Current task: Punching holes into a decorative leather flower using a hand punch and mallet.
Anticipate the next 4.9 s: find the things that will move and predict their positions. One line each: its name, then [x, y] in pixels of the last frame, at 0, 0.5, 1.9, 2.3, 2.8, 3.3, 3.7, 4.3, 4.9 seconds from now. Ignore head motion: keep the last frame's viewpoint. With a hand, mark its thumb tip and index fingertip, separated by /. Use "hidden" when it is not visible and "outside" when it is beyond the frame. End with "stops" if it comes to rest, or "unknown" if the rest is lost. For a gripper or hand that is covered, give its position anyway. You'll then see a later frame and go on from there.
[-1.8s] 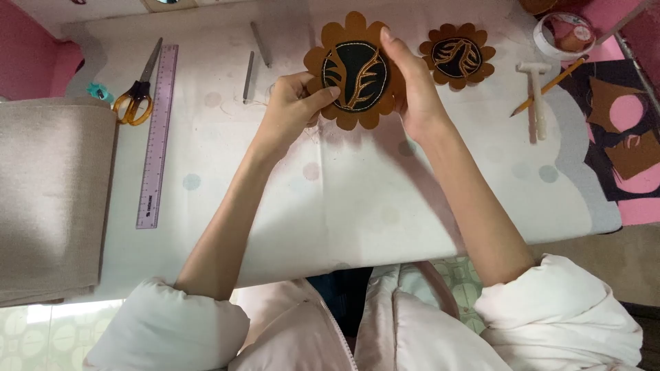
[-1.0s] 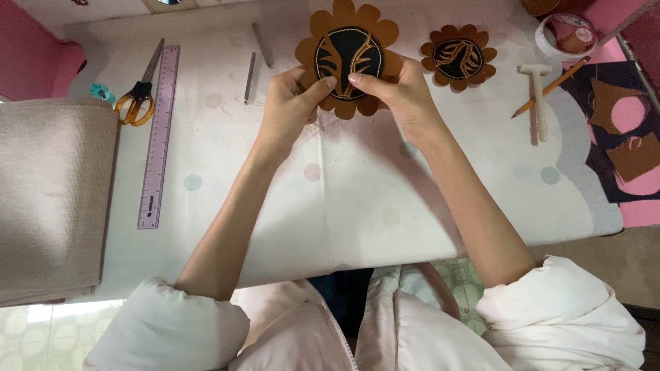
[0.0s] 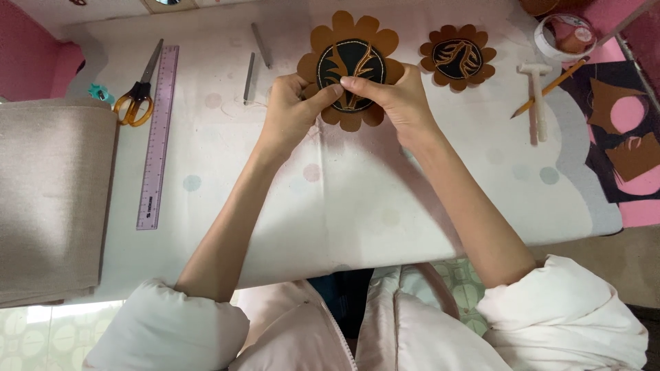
brown leather flower with black stitched center: [350, 72] [355, 69] [338, 75] [341, 77] [353, 65] [346, 65] [348, 66] [347, 67] [362, 60]
needle with tan thread: hidden hidden [300, 88] [282, 36] hidden hidden hidden hidden hidden
left hand: [340, 85]/[313, 105] [346, 96]/[334, 106] [298, 65]/[310, 88] [280, 52]/[299, 41] [324, 71]/[332, 64] [333, 79]/[343, 74] [330, 81]/[343, 71] [332, 87]/[341, 81] [332, 107]/[332, 113]
right hand: [343, 80]/[353, 84] [346, 77]/[360, 82] [338, 80]/[337, 66] [341, 75]/[333, 71] [348, 66]/[348, 60] [347, 66]/[347, 74] [350, 68]/[347, 73] [354, 65]/[346, 61] [373, 73]/[357, 64]

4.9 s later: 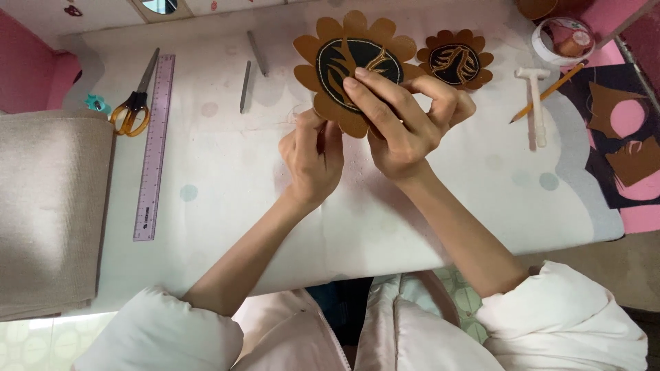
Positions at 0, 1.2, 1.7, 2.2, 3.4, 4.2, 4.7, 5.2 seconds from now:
brown leather flower with black stitched center: [356, 72] [346, 62] [348, 89] [352, 101] [376, 93] [411, 72] [384, 106] [383, 126]
left hand: [328, 117]/[328, 123] [309, 96]/[316, 87] [310, 100]/[318, 89] [317, 98]/[330, 86] [320, 88]/[324, 90] unknown
right hand: [368, 86]/[351, 76] [393, 46]/[362, 60] [354, 85]/[360, 83] [345, 81]/[372, 94] [368, 75]/[394, 93] [410, 53]/[429, 72] [370, 97]/[415, 89] [386, 82]/[394, 94]

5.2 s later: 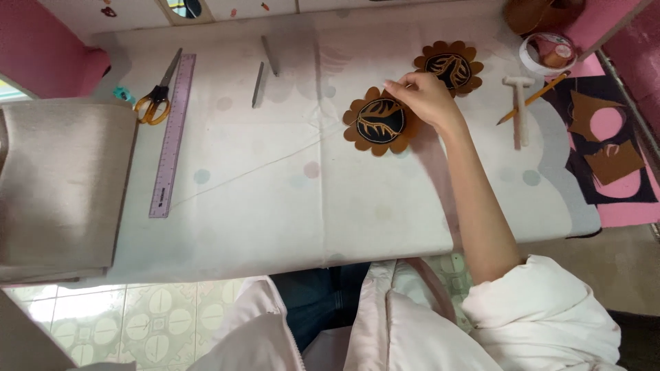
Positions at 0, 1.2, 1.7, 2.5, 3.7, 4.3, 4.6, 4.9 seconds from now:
metal hand punch: [257, 85] [257, 85] [257, 85] [257, 85] [324, 79] [338, 92] stops
white mallet: [521, 106] [521, 106] [521, 106] [521, 106] [514, 72] [381, 72] stops
left hand: [43, 99]/[33, 87] [338, 112]/[340, 96] [353, 134]/[362, 108] [354, 134]/[362, 107] [338, 80]/[338, 85] [349, 93]/[351, 94] stops
right hand: [383, 81]/[391, 94] [408, 113]/[420, 96] [398, 126]/[397, 104] [396, 125]/[397, 107] [499, 108]/[496, 97] [372, 109]/[389, 100] stops

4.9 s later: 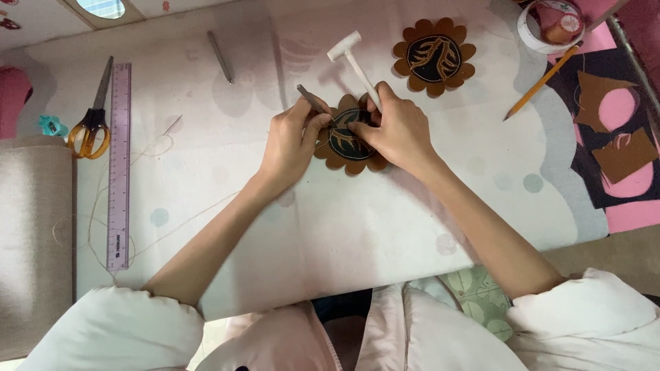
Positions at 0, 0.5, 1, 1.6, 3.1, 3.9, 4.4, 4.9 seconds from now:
metal hand punch: [316, 105] [322, 105] [328, 102] [336, 101] [342, 105] stops
white mallet: [361, 75] [360, 75] [394, 76] [400, 93] [380, 70] [401, 75] [419, 56] [453, 13]
left hand: [327, 114]/[328, 116] [332, 116]/[330, 118] [337, 119]/[327, 121] [341, 118]/[332, 113] [338, 119]/[337, 106] stops
right hand: [352, 125]/[371, 113] [350, 126]/[370, 113] [410, 93]/[396, 111] [432, 123]/[433, 158] [429, 133]/[437, 138] [461, 120]/[446, 129] [430, 125]/[440, 143] [467, 97]/[465, 107]

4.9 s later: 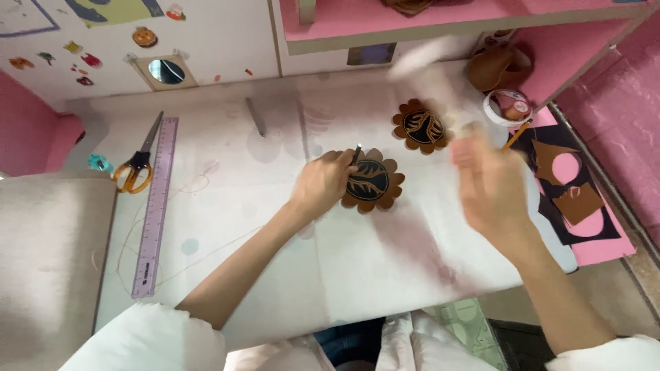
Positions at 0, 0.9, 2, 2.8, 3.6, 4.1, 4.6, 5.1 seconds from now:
white mallet: [443, 95] [440, 109] [404, 126] [385, 160] [393, 145] [388, 152] [402, 139] [448, 115]
right hand: [456, 148]/[455, 156] [456, 154]/[451, 181] [436, 155]/[441, 166] [420, 180]/[431, 185] [422, 175]/[433, 178] [419, 181]/[431, 181] [428, 181]/[439, 186] [445, 159]/[461, 176]

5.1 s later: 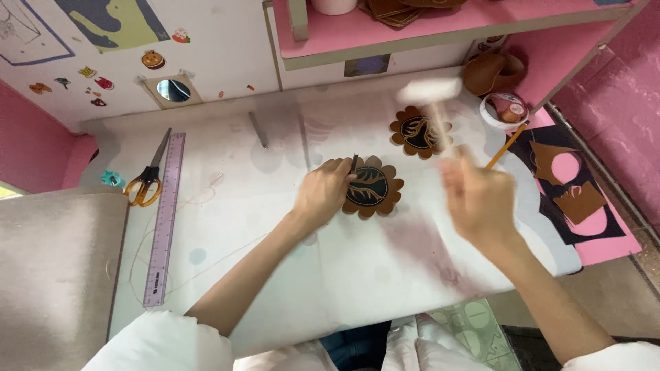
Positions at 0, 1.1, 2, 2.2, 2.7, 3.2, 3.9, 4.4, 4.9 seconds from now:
brown leather flower with black stitched center: [368, 187] [368, 187] [368, 187] [368, 187] [356, 167] [364, 190] stops
metal hand punch: [353, 167] [354, 168] [353, 167] [353, 166] [325, 147] [349, 163] stops
white mallet: [440, 122] [387, 159] [425, 126] [391, 157] [447, 135] [459, 109] [414, 136] [465, 120] [449, 120]
left hand: [352, 177]/[348, 164] [350, 178]/[348, 165] [351, 178]/[348, 166] [353, 178]/[349, 169] [333, 153]/[338, 166] [348, 177]/[342, 180] [345, 183]/[338, 184] stops
right hand: [439, 164]/[456, 180] [419, 184]/[428, 189] [442, 161]/[445, 170] [424, 182]/[432, 188] [467, 166]/[479, 195] [473, 152]/[463, 175] [419, 184]/[428, 196] [451, 166]/[443, 193] [447, 164]/[443, 183]

